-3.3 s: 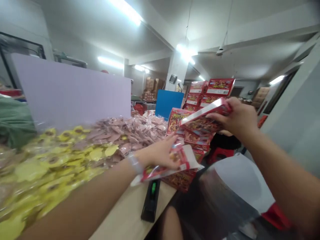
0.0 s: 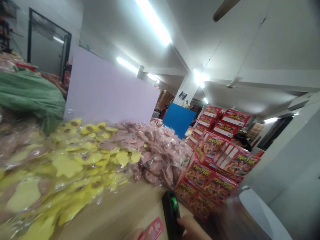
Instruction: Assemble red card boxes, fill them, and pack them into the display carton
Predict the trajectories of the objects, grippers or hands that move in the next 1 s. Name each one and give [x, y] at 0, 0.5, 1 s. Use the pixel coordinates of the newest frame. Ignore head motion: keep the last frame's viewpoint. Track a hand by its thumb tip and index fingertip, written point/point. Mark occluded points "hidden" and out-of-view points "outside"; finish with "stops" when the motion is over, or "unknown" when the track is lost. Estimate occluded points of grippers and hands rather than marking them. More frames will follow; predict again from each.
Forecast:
red printed card box: hidden [149, 224] [166, 230]
right hand: [177, 205]/[178, 203] [182, 239]/outside unknown

